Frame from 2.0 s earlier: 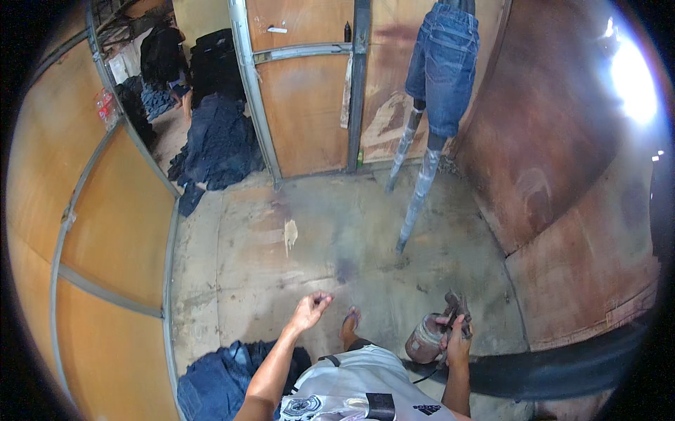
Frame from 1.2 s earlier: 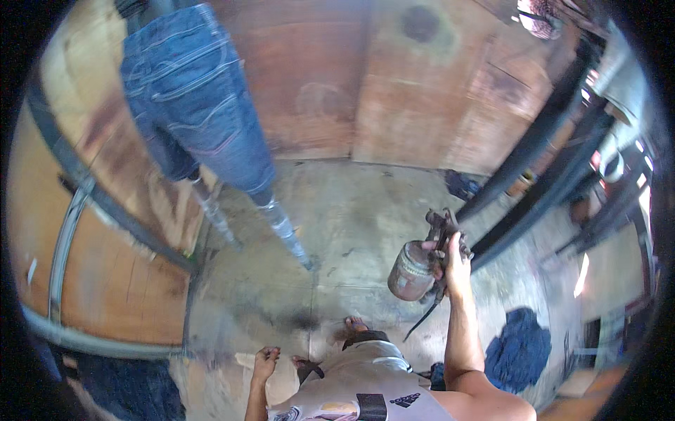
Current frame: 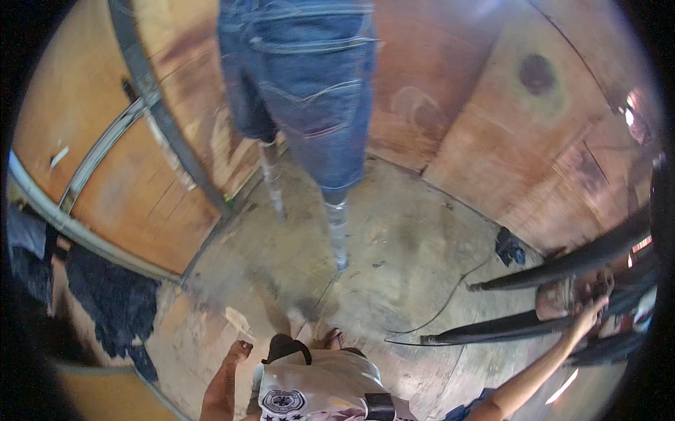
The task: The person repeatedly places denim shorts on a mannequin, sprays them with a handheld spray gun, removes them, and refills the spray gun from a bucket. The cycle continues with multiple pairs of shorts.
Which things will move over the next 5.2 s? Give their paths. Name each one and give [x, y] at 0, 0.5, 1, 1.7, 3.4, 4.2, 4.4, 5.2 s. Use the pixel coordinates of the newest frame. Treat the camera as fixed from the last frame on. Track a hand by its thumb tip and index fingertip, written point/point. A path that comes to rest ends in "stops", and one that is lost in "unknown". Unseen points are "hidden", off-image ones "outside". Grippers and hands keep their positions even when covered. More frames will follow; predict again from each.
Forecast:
metal spray gun with canister: [572, 295] [559, 310] stops
blue denim shorts with faded patches: [301, 84] [301, 84] [289, 92] [326, 98] [220, 329] [100, 267] hidden hidden
left hand: [253, 346]/[251, 349] [255, 318]/[252, 324] [260, 86]/[276, 92] [274, 132]/[279, 131] [176, 336]/[178, 338] [177, 373]/[182, 375] [155, 336]/[158, 337] [206, 361]/[210, 359]
right hand: [608, 295]/[599, 283] [542, 308]/[557, 314] [406, 181]/[406, 172] [373, 230]/[381, 232] [213, 301]/[220, 305] [276, 368]/[284, 362] [301, 401]/[314, 399] outside

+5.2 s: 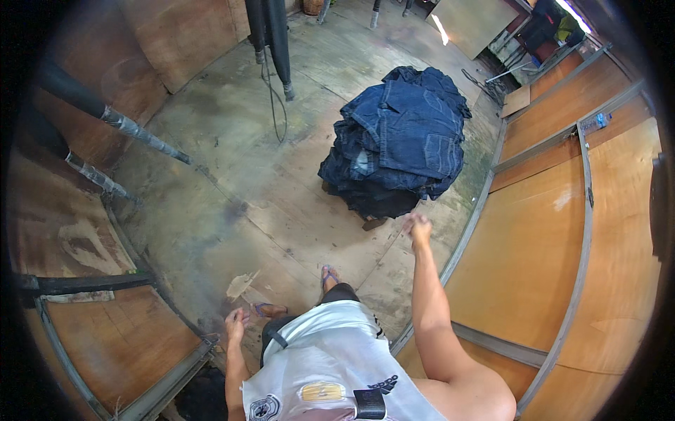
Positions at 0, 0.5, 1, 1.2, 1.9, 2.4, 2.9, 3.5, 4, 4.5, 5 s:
dark blue denim shorts: [413, 132] [413, 132] [415, 126] [408, 103] [246, 267] [232, 286] [177, 240] [174, 244] [163, 200] [192, 246] [201, 187]
left hand: [240, 309]/[242, 308] [252, 362]/[252, 363] [255, 294]/[255, 294] [259, 257]/[254, 253] [250, 298]/[241, 295] [232, 312]/[230, 315] [180, 280]/[179, 276] [155, 262]/[159, 268] [144, 224]/[145, 225] [186, 270]/[190, 272] [193, 191]/[196, 199]
right hand: [413, 216]/[410, 212] [454, 160]/[446, 162] [460, 133]/[463, 136] [422, 167]/[418, 156] [299, 248]/[288, 244] [261, 255]/[262, 249] [204, 208]/[200, 206] [186, 217]/[190, 220] [177, 174]/[174, 168] [181, 240]/[182, 237] [212, 165]/[213, 167]

